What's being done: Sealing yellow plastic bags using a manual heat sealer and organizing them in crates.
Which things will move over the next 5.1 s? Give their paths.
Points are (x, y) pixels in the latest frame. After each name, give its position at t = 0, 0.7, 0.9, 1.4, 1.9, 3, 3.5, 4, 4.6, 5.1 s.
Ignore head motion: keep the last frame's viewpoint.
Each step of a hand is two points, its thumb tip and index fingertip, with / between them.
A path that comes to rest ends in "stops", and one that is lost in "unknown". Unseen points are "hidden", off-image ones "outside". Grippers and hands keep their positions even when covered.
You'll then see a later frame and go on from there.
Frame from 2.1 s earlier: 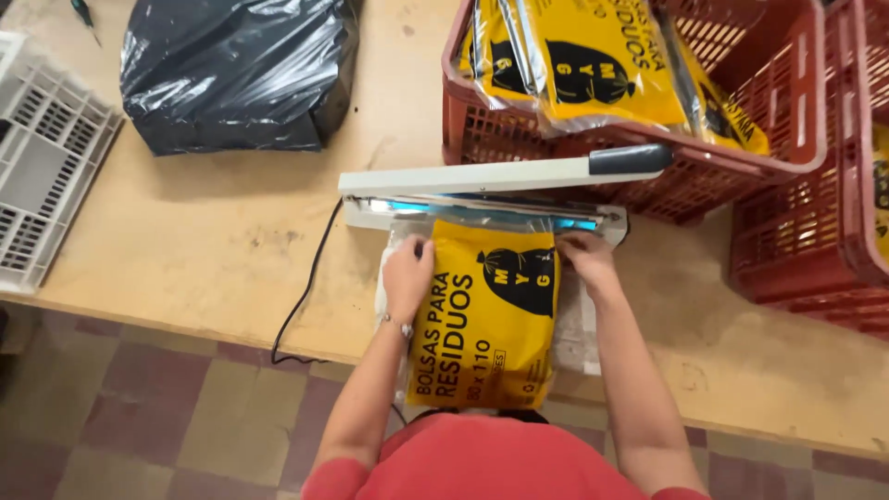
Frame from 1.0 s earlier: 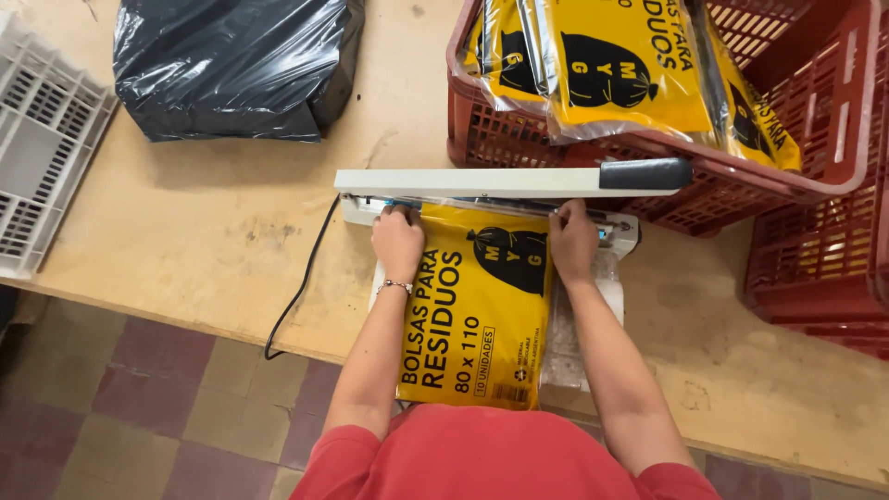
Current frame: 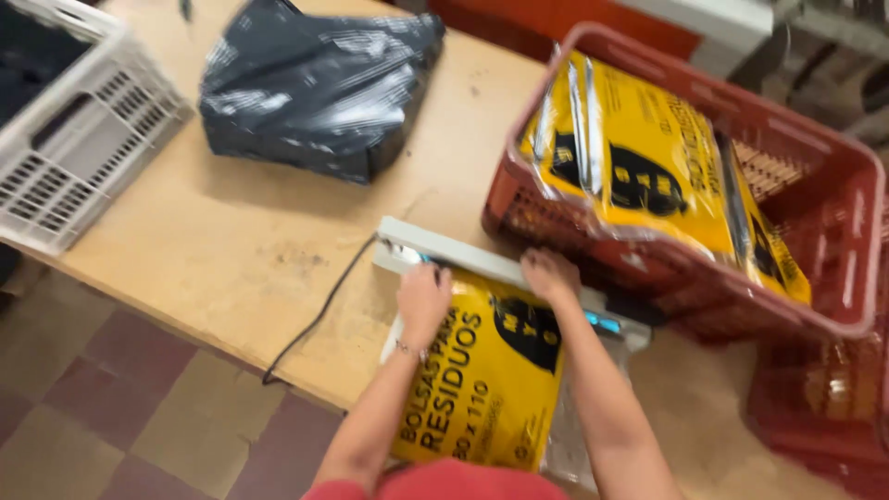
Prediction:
heat sealer with white lever and black grip: (517, 275) (520, 272) (520, 271) (522, 272) (522, 272) (547, 260) stops
yellow pack of garbage bags: (479, 375) (482, 361) (486, 360) (487, 366) (485, 368) (546, 405) (682, 471) (727, 484) outside outside
left hand: (445, 274)/(438, 277) (460, 304)/(439, 306) (461, 306)/(438, 308) (465, 311)/(438, 313) (465, 315)/(436, 315) (504, 377)/(498, 379) (650, 384)/(647, 366) (689, 391)/(682, 394) (647, 400)/(638, 411) (575, 403)/(576, 409)
right hand: (521, 256)/(527, 268) (529, 252)/(526, 261) (528, 253)/(527, 261) (527, 252)/(527, 263) (527, 252)/(526, 263) (578, 419)/(589, 403) (698, 489)/(695, 477) outside outside (763, 208)/(771, 190)

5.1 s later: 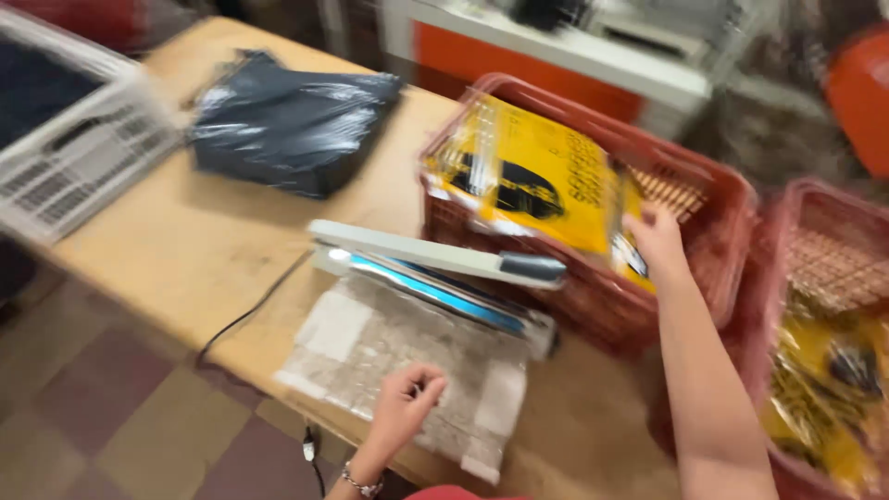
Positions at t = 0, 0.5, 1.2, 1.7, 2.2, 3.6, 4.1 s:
yellow pack of garbage bags: (549, 174) (554, 173) (549, 171) (532, 174) (498, 173) (266, 360) (363, 350)
left hand: (441, 380)/(442, 387) (365, 391)/(365, 404) (288, 382)/(288, 394) (272, 383)/(273, 393) (277, 392)/(278, 404) (269, 355)/(268, 334) (316, 349)/(318, 335)
right hand: (628, 219)/(641, 206) (581, 214)/(594, 218) (601, 220)/(602, 222) (582, 198)/(578, 220) (537, 241)/(539, 192) (299, 307)/(300, 276) (411, 350)/(433, 324)

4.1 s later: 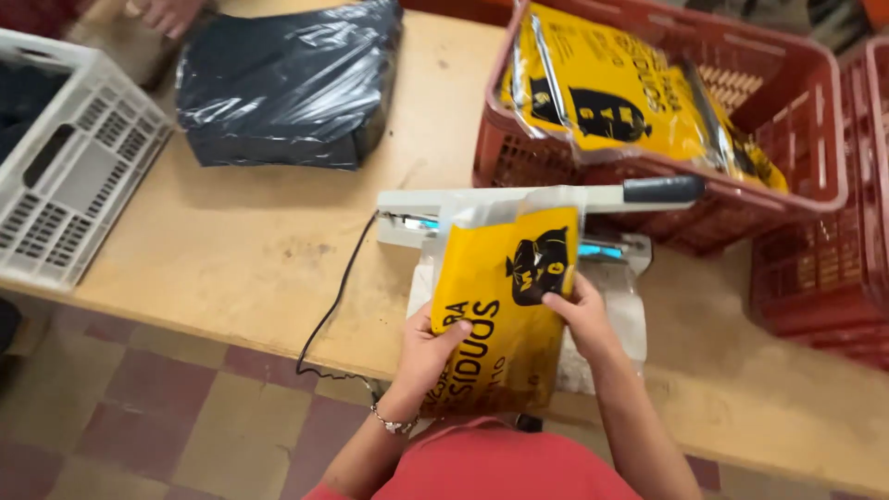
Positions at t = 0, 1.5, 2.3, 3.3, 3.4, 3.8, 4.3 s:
heat sealer with white lever and black grip: (542, 199) (542, 199) (522, 228) stops
yellow pack of garbage bags: (497, 312) (515, 323) (516, 330) (514, 323) (515, 324) (514, 323) (517, 335)
left hand: (470, 324)/(465, 309) (453, 234)/(448, 242) (462, 264)/(448, 267) (457, 300)/(445, 307) (456, 300)/(445, 308) (472, 300)/(449, 298) (491, 309)/(451, 285)
right hand: (545, 301)/(554, 269) (568, 231)/(569, 229) (516, 198)/(524, 213) (524, 203)/(527, 221) (525, 204)/(528, 221) (523, 205)/(526, 221) (517, 202)/(526, 218)

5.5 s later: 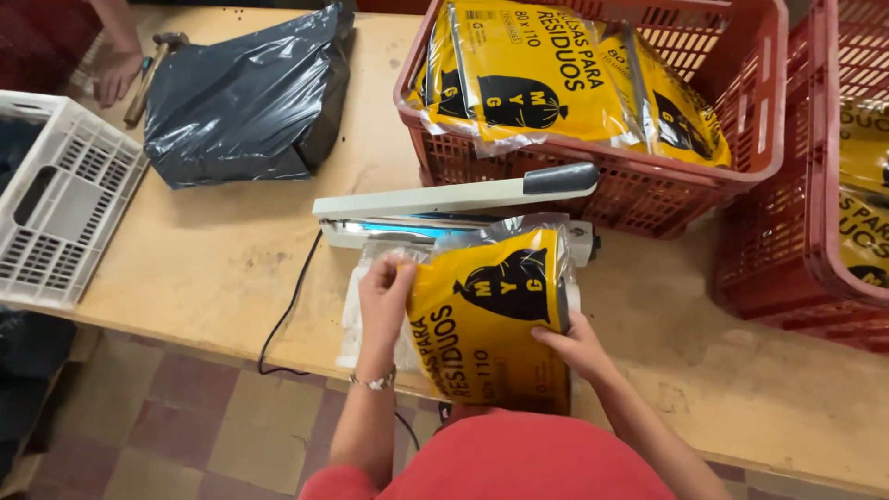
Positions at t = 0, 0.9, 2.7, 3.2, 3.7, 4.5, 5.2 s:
yellow pack of garbage bags: (489, 319) (582, 303) hidden hidden hidden hidden hidden
yellow pack of garbage bags: (535, 72) (535, 72) (545, 53) (518, 130) (445, 334) (455, 344) (457, 318)
left hand: (415, 267)/(413, 269) (404, 254)/(397, 252) (340, 362)/(346, 359) (309, 380)/(315, 378) (391, 347)/(358, 279) (417, 300)/(408, 294) (394, 242)/(393, 247)
right hand: (527, 328)/(534, 324) (658, 341)/(669, 344) (612, 87)/(622, 97) unknown

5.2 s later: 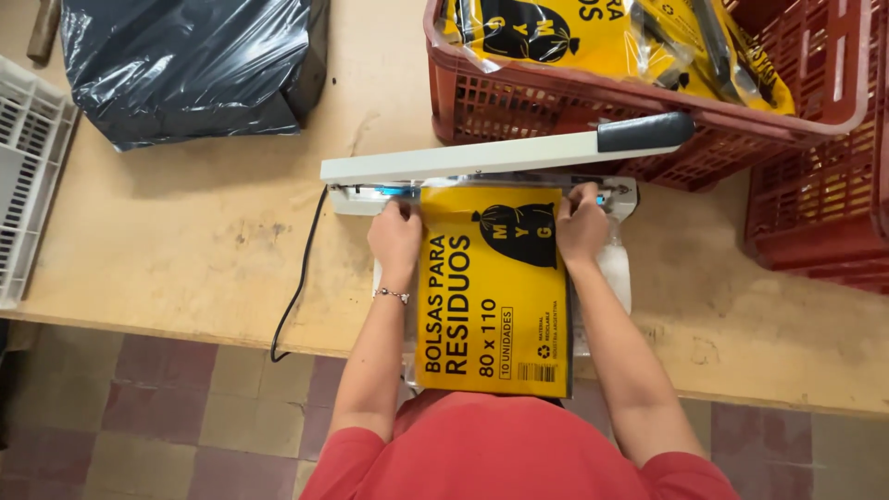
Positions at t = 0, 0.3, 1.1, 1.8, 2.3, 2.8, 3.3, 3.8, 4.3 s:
heat sealer with white lever and black grip: (507, 153) (509, 153) (489, 178) (493, 182) (492, 184) (489, 187) (485, 186) (496, 161) (503, 145)
left hand: (414, 207)/(411, 212) (416, 202)/(411, 209) (431, 247)/(417, 248) (420, 264)/(413, 267) (421, 263)/(414, 267) (355, 256)/(359, 243) (445, 285)/(414, 257) (458, 288)/(430, 261) (457, 290)/(438, 265)
right hand: (567, 201)/(571, 198) (546, 173)/(549, 175) (497, 149)/(516, 171) (500, 148)/(518, 171) (501, 149)/(517, 170) (501, 150)/(518, 173) (503, 149)/(517, 176) (524, 157)/(524, 148) (515, 267)/(537, 260)

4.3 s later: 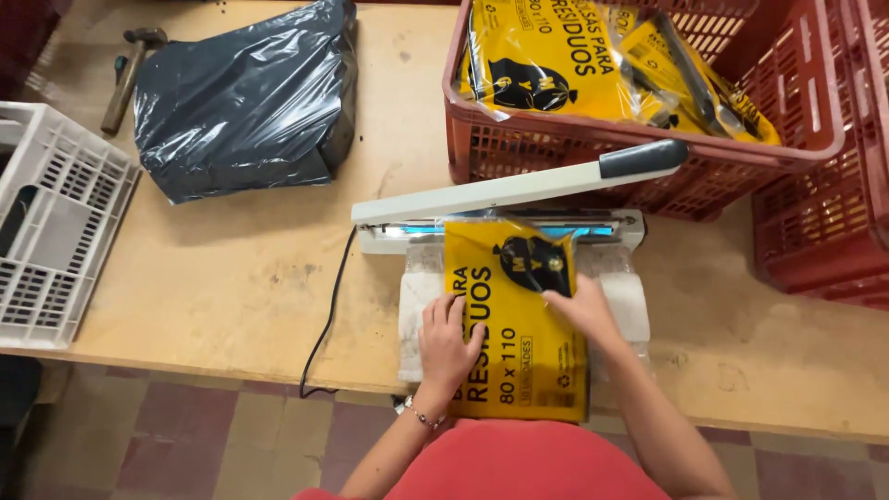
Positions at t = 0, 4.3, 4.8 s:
yellow pack of garbage bags: (514, 319) outside outside
right hand: (537, 298)/(558, 292) outside (847, 420)/(850, 427)

